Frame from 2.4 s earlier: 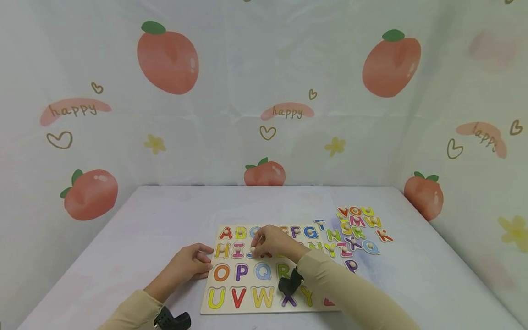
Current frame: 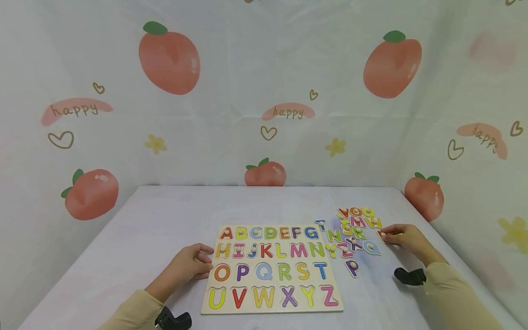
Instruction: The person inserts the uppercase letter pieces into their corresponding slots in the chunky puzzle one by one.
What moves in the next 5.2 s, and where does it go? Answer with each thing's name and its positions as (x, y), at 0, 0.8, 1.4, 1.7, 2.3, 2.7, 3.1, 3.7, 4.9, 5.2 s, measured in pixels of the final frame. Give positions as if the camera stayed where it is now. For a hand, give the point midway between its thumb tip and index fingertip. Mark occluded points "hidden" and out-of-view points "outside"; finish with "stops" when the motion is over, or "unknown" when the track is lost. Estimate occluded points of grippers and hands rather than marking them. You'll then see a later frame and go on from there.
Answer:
red-orange letter K piece: (384, 236) (364, 221) (306, 226) (277, 236) (265, 249) stops
right hand: (382, 237) (361, 224) (302, 227) (273, 238) (259, 250) (259, 252) (258, 252) (273, 237) (357, 208) (343, 210)

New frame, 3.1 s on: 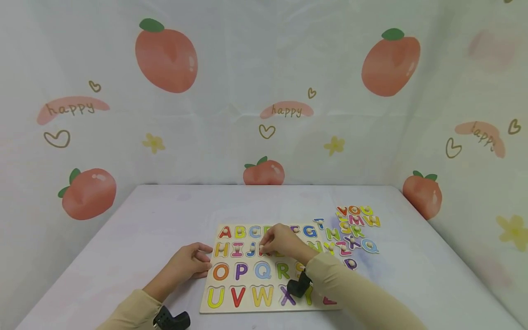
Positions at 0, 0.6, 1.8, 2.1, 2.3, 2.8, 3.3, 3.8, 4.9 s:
yellow-green letter L piece: (338, 213) (338, 213) (338, 213) (338, 213) (338, 213) (340, 215) (338, 210) (303, 220) (278, 249)
right hand: (257, 251) (272, 236) (356, 207) (341, 208) (339, 211) (339, 218) (334, 211) (300, 220) (273, 251)

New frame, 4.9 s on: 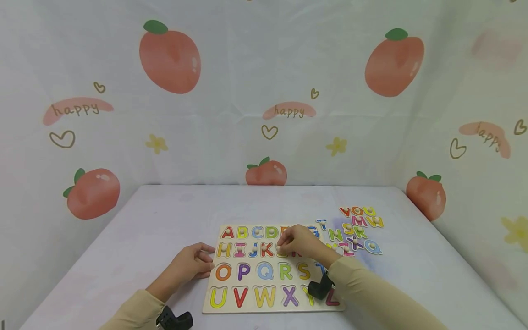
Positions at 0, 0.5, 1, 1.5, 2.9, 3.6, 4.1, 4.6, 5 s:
pink letter M piece: (359, 221) (359, 221) (359, 221) hidden (357, 220) (352, 214) (323, 217) (301, 236) (298, 248)
right hand: (276, 251) (276, 252) (278, 248) (319, 216) (358, 222) (352, 215) (322, 217) (301, 238) (296, 249)

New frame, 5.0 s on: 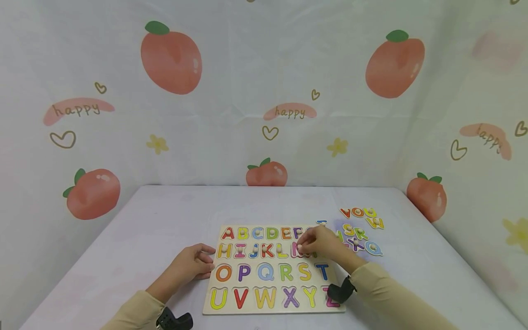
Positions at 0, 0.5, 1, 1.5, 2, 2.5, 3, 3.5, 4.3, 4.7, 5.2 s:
green letter N piece: (339, 235) (339, 235) (339, 235) (339, 235) (339, 235) (339, 235) (334, 235) (332, 228) (317, 248) stops
right hand: (297, 250) (296, 252) (296, 251) (315, 229) (341, 224) (334, 235) (334, 238) (331, 230) (315, 250) stops

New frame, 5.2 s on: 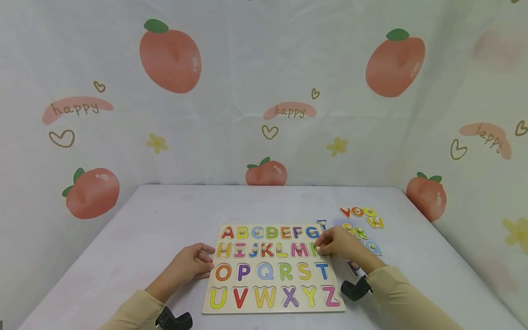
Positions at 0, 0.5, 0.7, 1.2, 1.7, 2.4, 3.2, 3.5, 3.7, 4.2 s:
orange letter O piece: (357, 212) (357, 212) (357, 212) (357, 212) (357, 212) (356, 212) (356, 212) (356, 212) (355, 209) (319, 208)
right hand: (315, 251) (315, 252) (315, 251) (324, 232) (352, 202) (358, 211) (357, 213) (357, 213) (355, 210) (317, 208)

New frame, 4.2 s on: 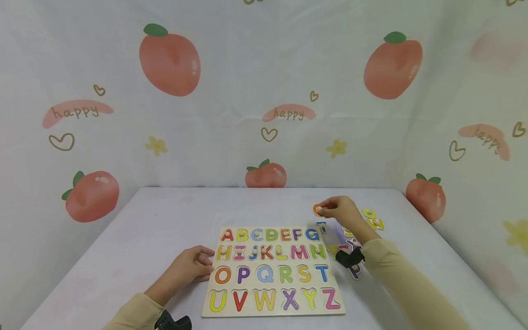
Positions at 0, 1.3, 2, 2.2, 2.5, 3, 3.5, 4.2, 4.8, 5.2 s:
orange letter O piece: (318, 210) (223, 274) stops
right hand: (317, 210) (221, 276) (217, 279) (217, 279) (216, 278) (243, 249) (300, 224) (353, 228) (352, 267) (353, 271)

